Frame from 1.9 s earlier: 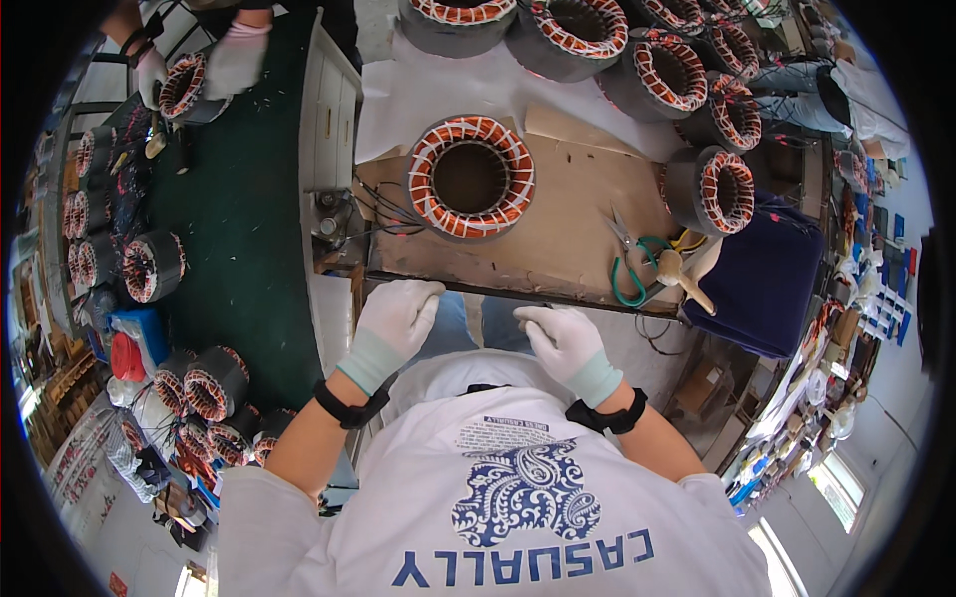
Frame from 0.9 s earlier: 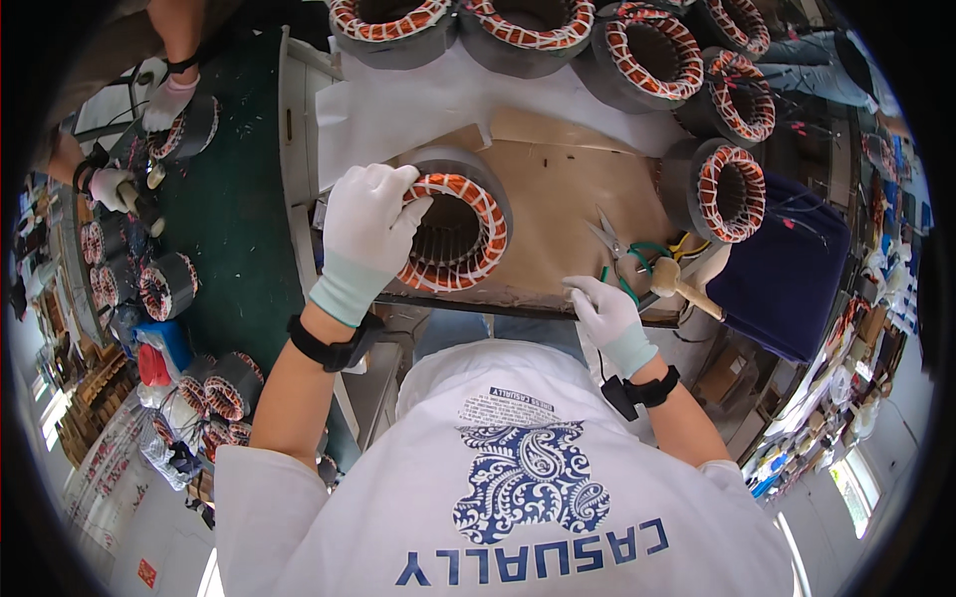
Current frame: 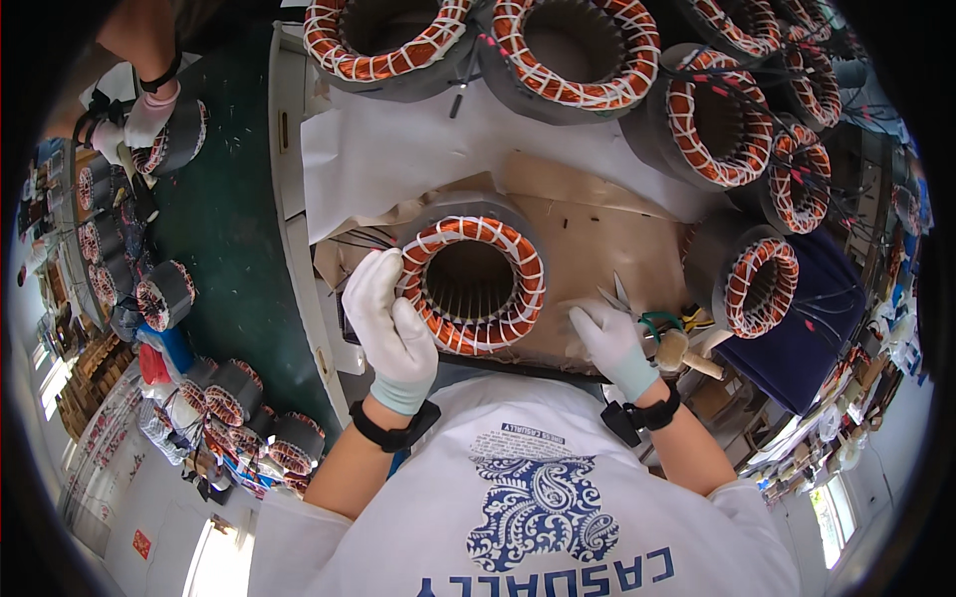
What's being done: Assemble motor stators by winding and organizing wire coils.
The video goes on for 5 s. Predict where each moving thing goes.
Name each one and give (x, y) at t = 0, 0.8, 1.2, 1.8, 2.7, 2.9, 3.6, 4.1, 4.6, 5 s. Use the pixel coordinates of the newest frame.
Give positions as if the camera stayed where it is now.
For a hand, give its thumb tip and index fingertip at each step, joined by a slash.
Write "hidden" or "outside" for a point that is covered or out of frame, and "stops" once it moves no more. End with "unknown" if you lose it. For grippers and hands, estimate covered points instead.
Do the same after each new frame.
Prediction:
left hand: (399, 296)/(393, 258) (377, 270)/(387, 246) (371, 337)/(389, 321) (456, 307)/(471, 262) (441, 277)/(450, 243) (427, 302)/(426, 281) (694, 344)/(695, 337) (755, 277)/(741, 261) (809, 124)/(794, 114) (828, 49)/(818, 41)
right hand: (574, 310)/(562, 316) (565, 283)/(552, 313) (529, 273)/(535, 279) (541, 314)/(539, 298) (619, 402)/(610, 393) (624, 377)/(620, 369) (747, 430)/(744, 420) (838, 381)/(837, 369) (883, 277)/(881, 267) (914, 227)/(909, 219)

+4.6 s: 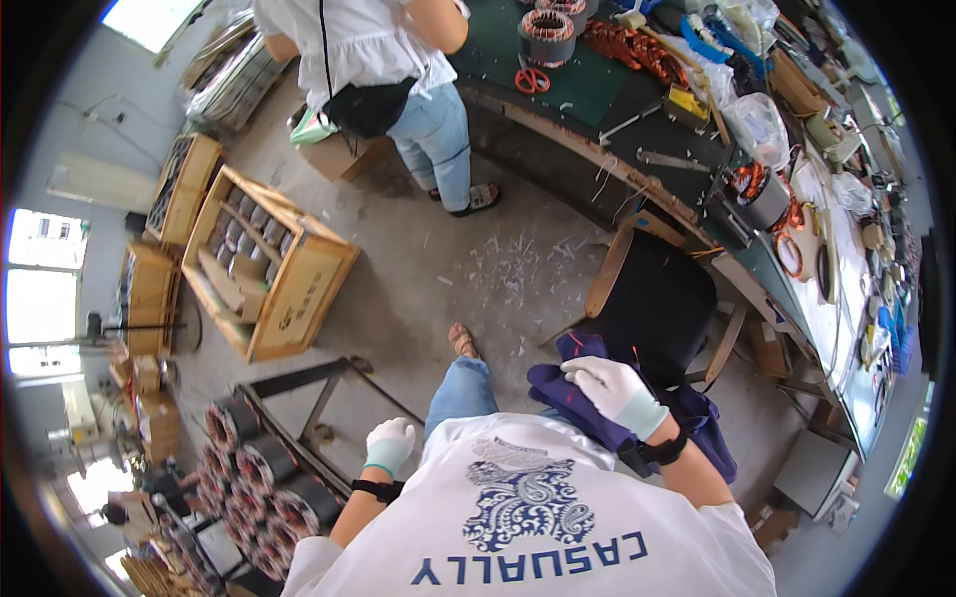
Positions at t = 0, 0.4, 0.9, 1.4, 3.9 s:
left hand: (408, 429)/(405, 428) (330, 319)/(330, 318) (318, 176)/(313, 176) (533, 123)/(547, 119) (428, 71)/(441, 69)
right hand: (581, 377)/(568, 370) (498, 249)/(492, 245) outside outside outside

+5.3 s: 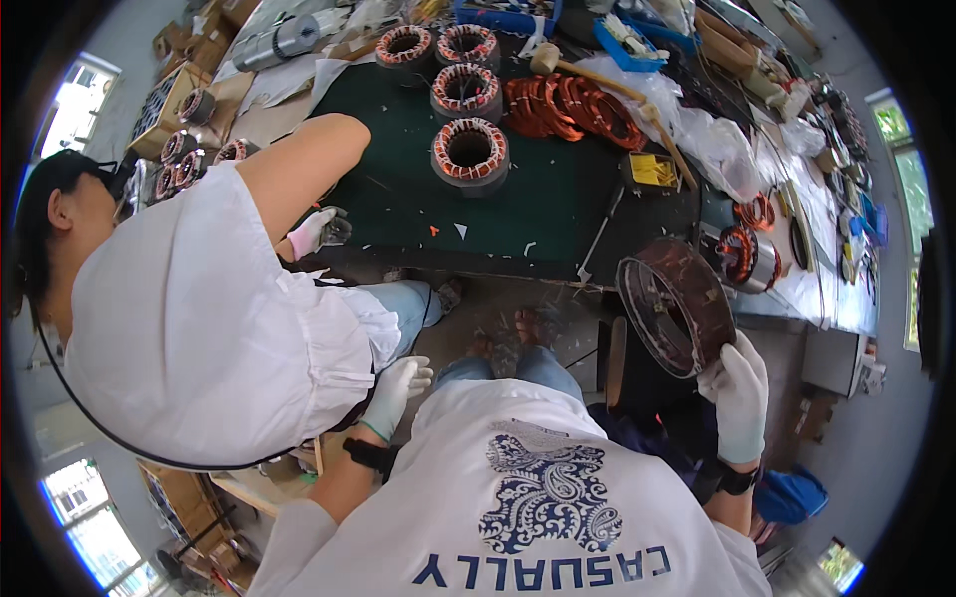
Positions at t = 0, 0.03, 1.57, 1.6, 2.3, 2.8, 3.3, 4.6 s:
dark metal ring fixture: (675, 307) (678, 320) outside (652, 596) outside outside outside outside
left hand: (411, 364)/(424, 366) (415, 362)/(427, 363) (629, 533)/(625, 528) (636, 532)/(632, 527) (717, 551)/(714, 548) (718, 564)/(717, 560) outside outside
right hand: (731, 345)/(707, 336) (731, 364)/(707, 352) outside outside outside outside outside outside

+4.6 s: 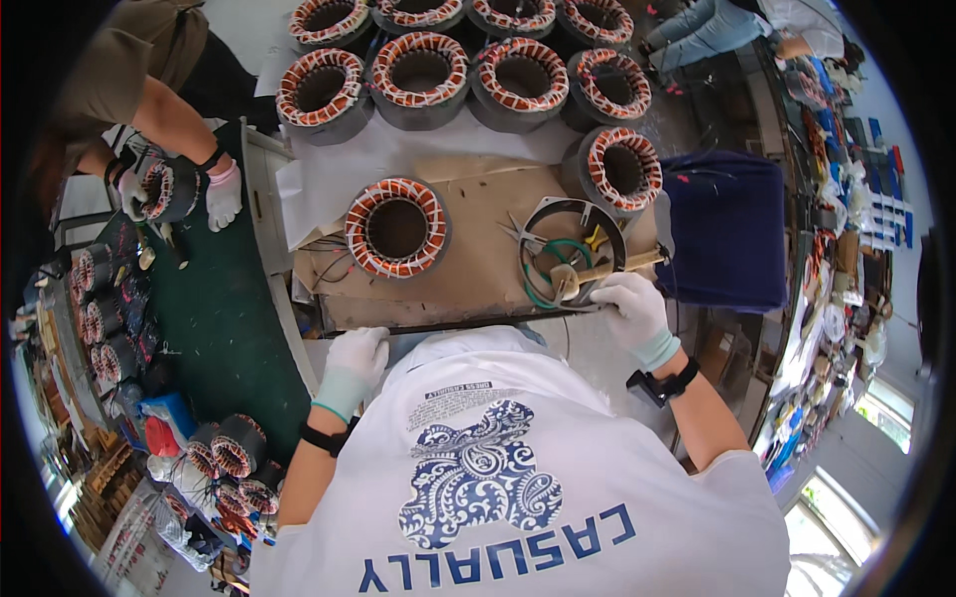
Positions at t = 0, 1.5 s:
left hand: (383, 344)/(384, 333) (400, 297)/(415, 284)
right hand: (606, 305)/(599, 298) (867, 375)/(863, 373)

